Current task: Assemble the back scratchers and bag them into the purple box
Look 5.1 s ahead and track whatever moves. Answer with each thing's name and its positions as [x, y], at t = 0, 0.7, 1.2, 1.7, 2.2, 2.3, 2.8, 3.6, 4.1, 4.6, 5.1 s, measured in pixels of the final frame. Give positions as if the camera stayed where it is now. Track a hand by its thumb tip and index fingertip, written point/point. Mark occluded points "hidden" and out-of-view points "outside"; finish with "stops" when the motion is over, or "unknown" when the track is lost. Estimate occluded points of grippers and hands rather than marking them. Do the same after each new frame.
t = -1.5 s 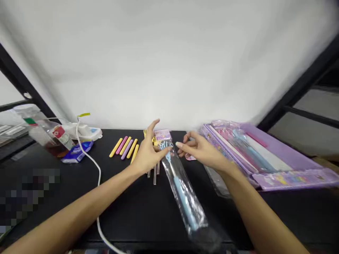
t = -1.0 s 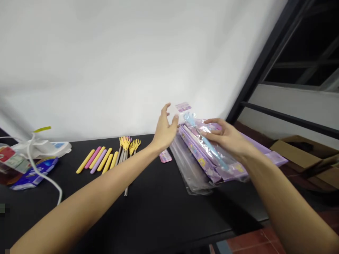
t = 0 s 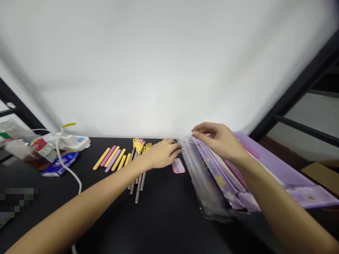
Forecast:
telescopic rod with yellow claw: hidden hidden [155, 163] [156, 165] [156, 162] [155, 159] [158, 160] [160, 159] [175, 154] stops
yellow handle: [127, 161] [127, 161] [127, 161] [127, 161] [127, 161] [127, 161] [136, 171] [135, 154] [137, 160] stops
bunch of colored handles: [110, 159] [113, 159] [125, 160] [122, 158] [117, 166] [118, 166] [111, 164] [97, 161] stops
bunch of metal rods with claws: [139, 168] [136, 163] [146, 161] [145, 161] [144, 164] stops
left hand: [181, 150]/[183, 149] [116, 151]/[118, 149] [126, 157]/[127, 151] [129, 159]/[130, 150] [131, 161]/[128, 164] [134, 164]/[132, 166] [137, 165]/[133, 168] [138, 155]/[136, 161] [138, 165]/[151, 153] [140, 162]/[149, 157] [139, 164]/[142, 162]
right hand: [193, 132]/[191, 133] [138, 175]/[136, 162] [152, 169]/[147, 159] [152, 164]/[151, 160] [151, 156]/[157, 149] [152, 156]/[158, 149] [154, 153]/[160, 150] [158, 148]/[162, 148] [175, 137]/[176, 152] [176, 139]/[177, 151] [168, 143]/[168, 161]

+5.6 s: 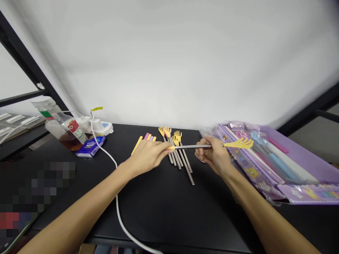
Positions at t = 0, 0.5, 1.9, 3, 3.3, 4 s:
telescopic rod with yellow claw: [213, 146] [207, 150] [195, 148] [242, 133] [256, 128] [233, 137]
yellow handle: [167, 148] [169, 152] [163, 149] [203, 152] [218, 162] [212, 163]
left hand: [172, 150]/[170, 149] [177, 155]/[174, 155] [170, 151]/[164, 155] [181, 160]/[185, 158] [178, 161]/[180, 164] [180, 162]/[181, 164]
right hand: [203, 134]/[203, 154] [192, 138]/[193, 157] [201, 150]/[197, 152] [262, 112]/[248, 128] [288, 103]/[255, 129] [247, 121]/[229, 141]

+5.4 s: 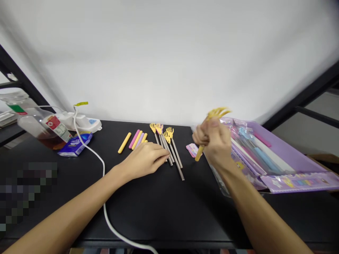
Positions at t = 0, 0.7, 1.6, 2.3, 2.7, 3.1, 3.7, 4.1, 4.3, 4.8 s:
telescopic rod with yellow claw: [209, 129] [216, 130] [205, 137] [212, 132] [193, 150] [189, 152] [184, 154] [183, 155] stops
yellow handle: [200, 152] [177, 149] [214, 168] [178, 148] [157, 150] [151, 157] stops
left hand: [167, 157]/[168, 160] [175, 157]/[176, 157] [173, 159]/[175, 164] [175, 150]/[175, 155] [158, 135]/[168, 140] [138, 118]/[164, 138] [140, 121]/[154, 141] [145, 124]/[155, 143] [145, 124]/[155, 143] [149, 126]/[156, 144]
right hand: [205, 122]/[205, 141] [233, 108]/[223, 128] [197, 114]/[207, 127] [230, 110]/[219, 128] [193, 154]/[192, 155] [189, 157]/[189, 158] [180, 158]/[187, 164] [179, 158]/[181, 162] [178, 159]/[180, 163] [176, 158]/[177, 162]

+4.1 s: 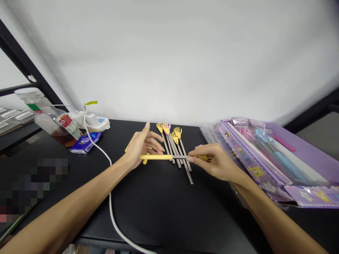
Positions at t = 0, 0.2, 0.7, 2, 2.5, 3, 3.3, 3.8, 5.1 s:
telescopic rod with yellow claw: [192, 157] [192, 157] [191, 157] [196, 134] [189, 136] [204, 131] [189, 134] [201, 135] [215, 127]
yellow handle: [156, 157] [156, 157] [157, 157] [136, 136] [103, 143] [96, 126] [108, 142] [132, 144] [134, 128]
left hand: [152, 122]/[162, 142] [152, 122]/[162, 142] [157, 125]/[164, 143] [158, 134]/[156, 136] [166, 135]/[174, 134] [149, 130]/[152, 126] [164, 135]/[169, 131] [176, 139]/[176, 134] [158, 129]/[159, 129]
right hand: [188, 160]/[190, 164] [186, 160]/[188, 164] [184, 159]/[185, 164] [213, 126]/[212, 131] [245, 116]/[230, 130] [296, 121]/[274, 132] [247, 115]/[231, 130] [239, 118]/[224, 131] [293, 113]/[269, 128]

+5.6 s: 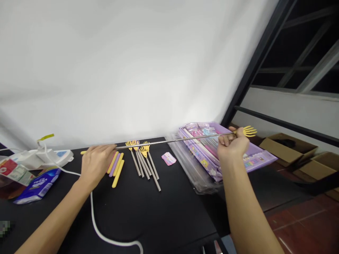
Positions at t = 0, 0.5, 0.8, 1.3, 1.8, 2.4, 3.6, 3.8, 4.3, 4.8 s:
telescopic rod with yellow claw: [183, 139] [162, 143] [165, 138] [163, 136] [161, 138] [149, 147] [116, 132] [126, 143] [131, 129] [142, 164]
yellow handle: [95, 150] [107, 160] [115, 148] [110, 147] [117, 146] [120, 157] [132, 169] [133, 174] [150, 155] [165, 162]
clear plastic bag: hidden hidden hidden hidden hidden hidden [117, 149] [114, 150] [107, 155] [109, 155]
left hand: [115, 150]/[115, 148] [132, 152]/[133, 150] [118, 149]/[121, 146] [112, 148]/[114, 149] [120, 148]/[122, 147] [128, 154]/[128, 153] [128, 149]/[140, 149] [130, 151]/[139, 152] [116, 146]/[115, 144] [122, 150]/[113, 138]
right hand: [239, 126]/[232, 130] [183, 129]/[185, 133] [186, 128]/[193, 131] [196, 126]/[200, 135] [181, 133]/[185, 142] [180, 147]/[181, 144] [134, 159]/[130, 160] [136, 169]/[127, 168] [143, 152]/[141, 150] [158, 164]/[157, 162]

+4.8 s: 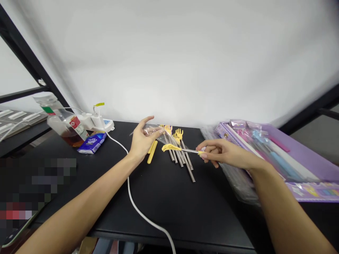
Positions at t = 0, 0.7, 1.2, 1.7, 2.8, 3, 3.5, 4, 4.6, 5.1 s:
telescopic rod with yellow claw: [179, 149] [188, 146] [187, 142] [164, 136] [150, 125] [152, 126] [157, 124] [162, 137] [174, 153] [175, 156]
yellow handle: [208, 154] [215, 151] [213, 149] [192, 152] [173, 145] [175, 146] [178, 152] [176, 169] [183, 197] [186, 202]
clear plastic bag: [150, 131] [143, 129] [149, 131] [158, 133] [163, 135] [164, 137] [166, 136] [174, 160] [182, 186] [184, 190]
left hand: [165, 130]/[155, 117] [162, 128]/[151, 117] [165, 129]/[155, 119] [169, 131]/[161, 120] [171, 133]/[164, 120] [172, 133]/[166, 121] [175, 136]/[174, 128] [169, 134]/[157, 125] [179, 154]/[175, 130] [182, 157]/[173, 137]
right hand: [200, 154]/[195, 152] [209, 150]/[208, 154] [206, 149]/[207, 156] [194, 158]/[193, 151] [192, 152]/[190, 148] [192, 163]/[188, 159] [185, 160]/[186, 152] [195, 145]/[201, 150] [206, 152]/[209, 149] [202, 148]/[204, 142]

